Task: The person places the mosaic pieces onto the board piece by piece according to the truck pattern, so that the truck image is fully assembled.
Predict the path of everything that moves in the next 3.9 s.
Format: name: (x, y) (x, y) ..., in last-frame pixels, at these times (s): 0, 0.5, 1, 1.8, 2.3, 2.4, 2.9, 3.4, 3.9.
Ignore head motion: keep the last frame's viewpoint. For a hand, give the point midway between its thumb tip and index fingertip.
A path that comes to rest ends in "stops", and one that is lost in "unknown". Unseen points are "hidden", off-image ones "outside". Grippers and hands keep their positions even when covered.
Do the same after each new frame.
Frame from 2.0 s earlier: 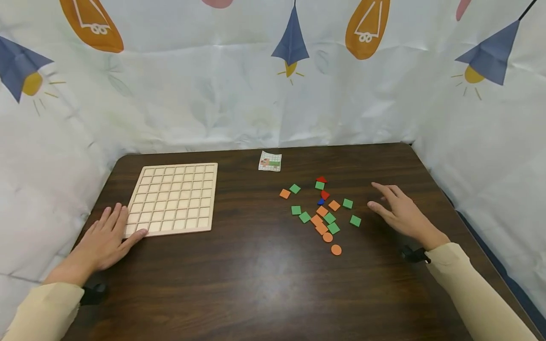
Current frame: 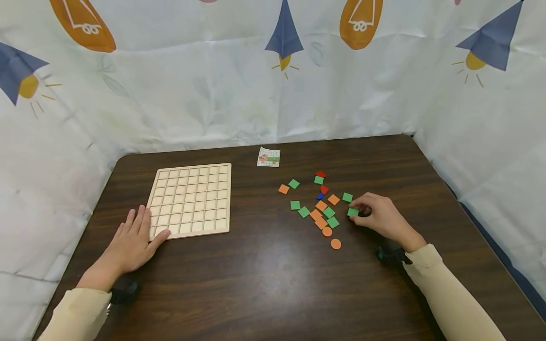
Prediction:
wooden grid board: (188, 199) (196, 202) (203, 204) (218, 207) (224, 208) (225, 208) (230, 209) (234, 210) (235, 211)
green square tile: (352, 212) (347, 206) (334, 198) (313, 195) (300, 196) (297, 197) (289, 197) (280, 199) (274, 202)
right hand: (344, 215) (338, 210) (323, 200) (302, 199) (289, 199) (288, 199) (279, 199) (269, 202) (262, 205)

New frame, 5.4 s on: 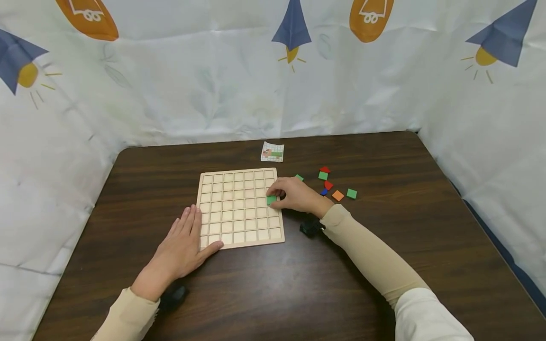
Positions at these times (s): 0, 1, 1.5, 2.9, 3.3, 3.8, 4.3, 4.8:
right hand: (259, 203) (260, 203) (261, 203) (329, 187) (336, 187) (339, 190) (346, 190) (345, 193)

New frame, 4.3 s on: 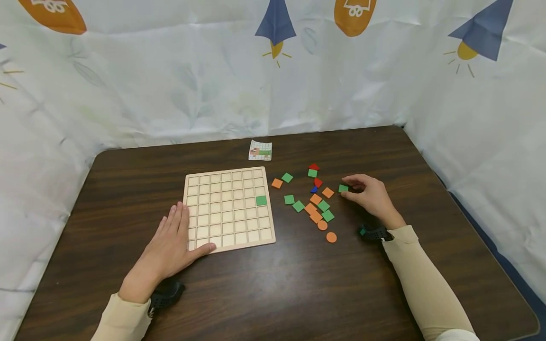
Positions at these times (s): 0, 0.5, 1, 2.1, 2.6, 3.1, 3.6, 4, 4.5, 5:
green square tile: (343, 189) (343, 190) (345, 190) (329, 181) (307, 186) (288, 193) (277, 197) (270, 204) (264, 209) (262, 212)
right hand: (336, 188) (335, 190) (337, 191) (320, 183) (297, 188) (278, 195) (267, 200) (258, 207) (250, 213) (249, 216)

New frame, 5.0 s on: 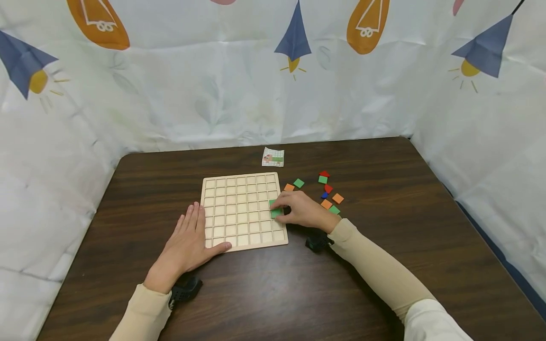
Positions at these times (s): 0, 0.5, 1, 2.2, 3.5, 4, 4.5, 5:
right hand: (263, 217) (263, 217) (263, 217) (280, 204) (289, 208) stops

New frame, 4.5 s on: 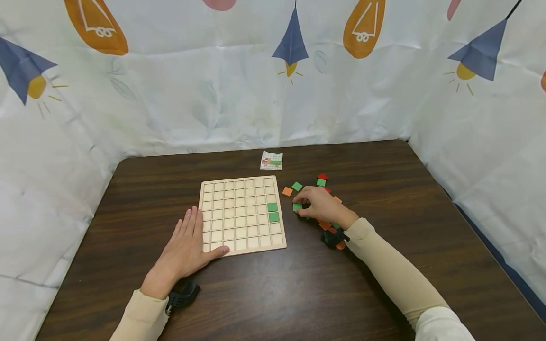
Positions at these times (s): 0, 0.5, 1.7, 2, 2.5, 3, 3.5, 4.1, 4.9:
green square tile: (298, 207) (295, 205) (279, 202) (274, 204) (264, 206) stops
right hand: (286, 210) (284, 209) (267, 206) (261, 207) (252, 210) (249, 211) (264, 203) (290, 213) (290, 214)

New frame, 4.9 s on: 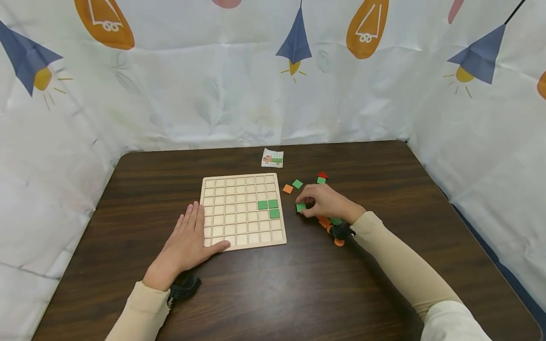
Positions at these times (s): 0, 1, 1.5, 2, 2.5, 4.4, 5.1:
green square tile: (301, 207) (264, 214) stops
green square tile: (298, 184) (298, 184) (298, 184) (298, 184) (298, 184) (268, 191) (252, 204)
right hand: (291, 211) (252, 217) (252, 218) (266, 197) (281, 185) (256, 193) (239, 207)

